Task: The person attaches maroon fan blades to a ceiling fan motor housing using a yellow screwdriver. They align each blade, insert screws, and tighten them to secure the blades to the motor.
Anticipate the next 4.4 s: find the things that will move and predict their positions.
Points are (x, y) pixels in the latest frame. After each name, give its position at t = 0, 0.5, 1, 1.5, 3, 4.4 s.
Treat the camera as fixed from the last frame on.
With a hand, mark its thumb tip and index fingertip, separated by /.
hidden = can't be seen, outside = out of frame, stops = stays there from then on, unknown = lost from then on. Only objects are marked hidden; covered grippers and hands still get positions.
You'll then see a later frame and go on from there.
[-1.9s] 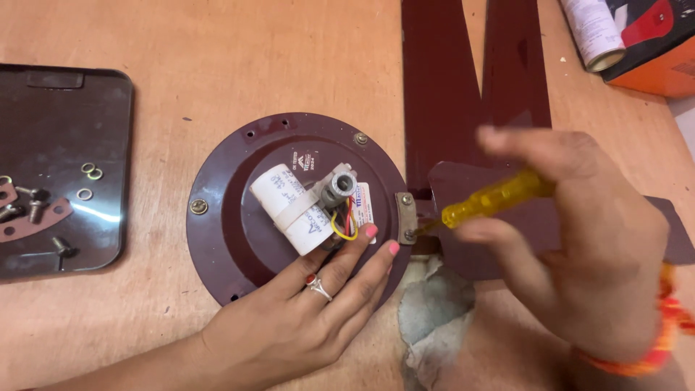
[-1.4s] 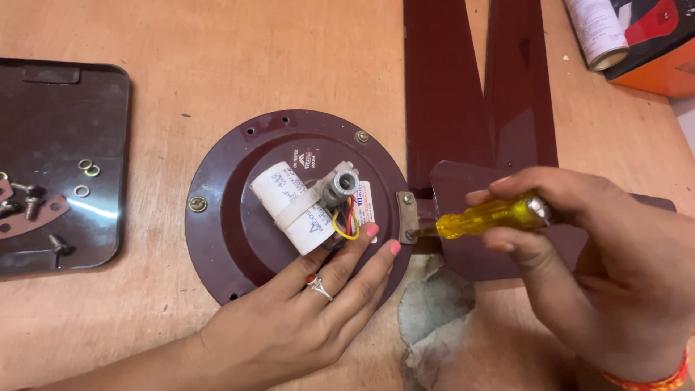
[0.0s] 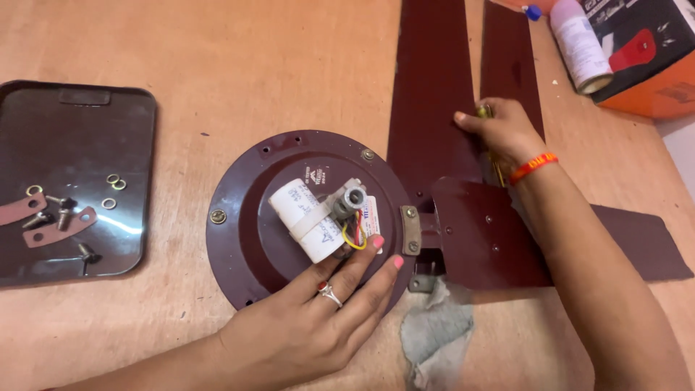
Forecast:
yellow screwdriver: (492, 147) (517, 80) hidden hidden hidden hidden
maroon fan motor housing with one attached blade: (312, 230) (312, 230) (317, 233) (314, 233) (308, 257) (307, 253)
maroon fan blade with metal bracket: (432, 109) (463, 91) (584, 70) (649, 150) (630, 190) (580, 247)
left hand: (353, 325)/(382, 273) (356, 324)/(385, 277) (359, 326)/(385, 277) (374, 299)/(389, 256) (387, 258)/(382, 223) (344, 149)/(334, 158)
right hand: (457, 115)/(464, 114) (494, 74)/(506, 63) (627, 5)/outside (403, 241)/(403, 213) (375, 284)/(365, 262) (628, 263)/(604, 236)

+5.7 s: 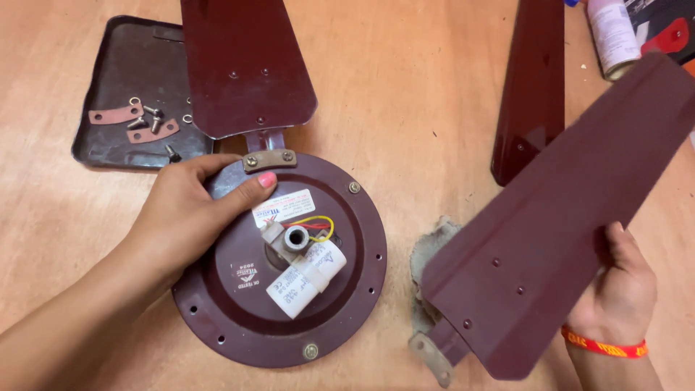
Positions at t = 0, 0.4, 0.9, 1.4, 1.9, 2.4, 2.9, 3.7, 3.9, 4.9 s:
maroon fan motor housing with one attached blade: (280, 261) (293, 228) (299, 223) (295, 210) (294, 218) (300, 230) (297, 226) (302, 225) (299, 224) (306, 221)
maroon fan blade with metal bracket: (565, 217) (550, 200) (535, 188) (546, 186) (512, 200) (507, 198) (505, 198) (509, 197) (510, 196) (583, 187)
left hand: (273, 179)/(264, 175) (277, 154)/(269, 152) (273, 148)/(266, 141) (259, 125)/(261, 126) (223, 78)/(263, 105) (224, 105)/(256, 150) (224, 101)/(252, 145) (222, 102)/(251, 138) (219, 103)/(246, 138) (210, 104)/(247, 136)
right hand: (619, 226)/(594, 197) (611, 200)/(583, 170) (595, 194)/(581, 167) (594, 200)/(586, 173) (562, 206)/(549, 178) (554, 200)/(542, 176) (553, 201)/(540, 176) (559, 199)/(545, 176) (564, 202)/(548, 178) (627, 210)/(617, 202)

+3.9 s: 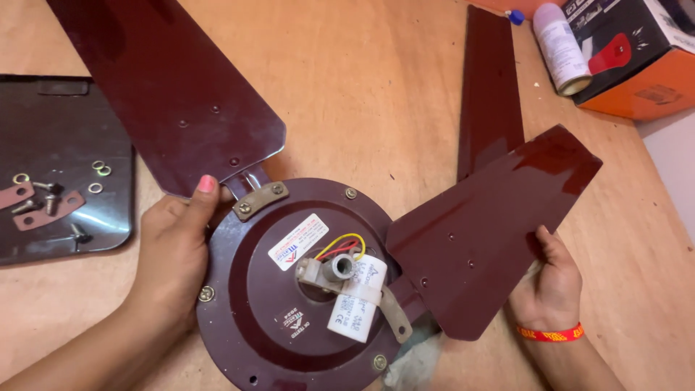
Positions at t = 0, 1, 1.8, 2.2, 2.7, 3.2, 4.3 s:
maroon fan motor housing with one attached blade: (301, 287) (308, 283) (313, 269) (313, 270) (320, 274) stops
maroon fan blade with metal bracket: (494, 226) (555, 210) (534, 212) (528, 210) (522, 219) stops
left hand: (208, 178)/(237, 206) (200, 181)/(238, 204) (200, 178)/(240, 197) (199, 179)/(241, 197) (244, 234)/(240, 193) (119, 325)/(118, 273) (85, 245)/(89, 232)
right hand: (544, 228)/(525, 206) (596, 227)/(586, 221) (572, 225)/(565, 221) (568, 223)/(562, 221) (563, 229)/(552, 217) (566, 230)/(556, 219) (557, 231)/(568, 211)

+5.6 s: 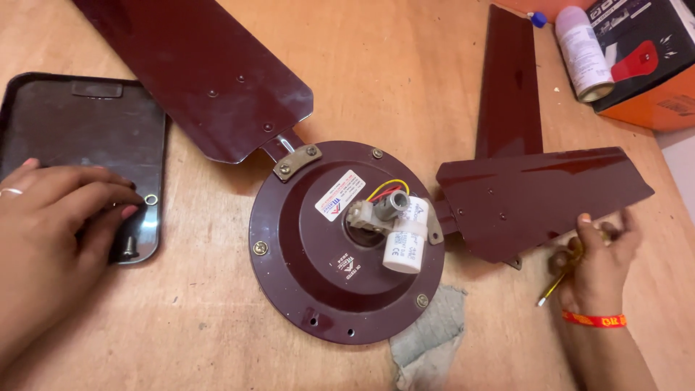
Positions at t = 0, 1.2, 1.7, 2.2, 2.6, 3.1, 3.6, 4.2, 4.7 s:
yellow screwdriver: (568, 266) (429, 287) (458, 247) (485, 210) (497, 198) (473, 222) (447, 248) (446, 249) (449, 293)
maroon fan motor housing with one attached blade: (346, 242) (361, 240) (373, 248) (373, 248) (342, 228) (341, 228) (331, 222) (337, 229) (336, 240)
maroon fan blade with metal bracket: (538, 200) (551, 207) (551, 207) (542, 182) (556, 171) (536, 168) stops
grey cloth rag: (429, 337) (412, 332) (431, 326) (452, 305) stops
left hand: (126, 201)/(127, 197) (233, 168)/(254, 149) (230, 189)/(255, 172) (397, 323)/(409, 298) (400, 282)/(401, 282) (403, 299)/(399, 295) (405, 316)/(401, 313) (400, 332)/(401, 315) (404, 283)/(408, 285)
right hand: (583, 217)/(619, 206) (422, 290)/(401, 269) (429, 296)/(455, 261) (482, 218)/(468, 190) (491, 204)/(475, 180) (450, 237)/(448, 209) (422, 229)/(406, 198) (412, 256)/(405, 235) (424, 297)/(420, 274)

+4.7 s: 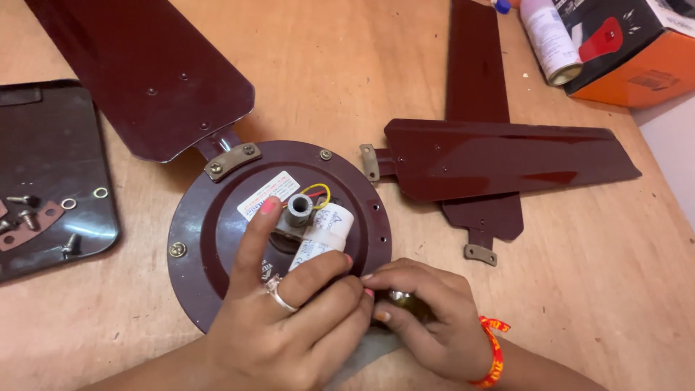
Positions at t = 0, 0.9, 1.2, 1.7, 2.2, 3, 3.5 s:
yellow screwdriver: (406, 301) (409, 210) (408, 209) (410, 208) (408, 210) (412, 214) (415, 217)
left hand: (347, 297)/(351, 299) (350, 319)/(344, 312) (350, 316)/(342, 311) (353, 316)/(344, 312) (357, 320)/(348, 313) stops
right hand: (381, 307)/(373, 282) (383, 221)/(375, 203) (387, 221)/(375, 202) (393, 215)/(383, 202) (393, 216)/(383, 205) (399, 221)/(386, 214) (396, 219)/(385, 194)

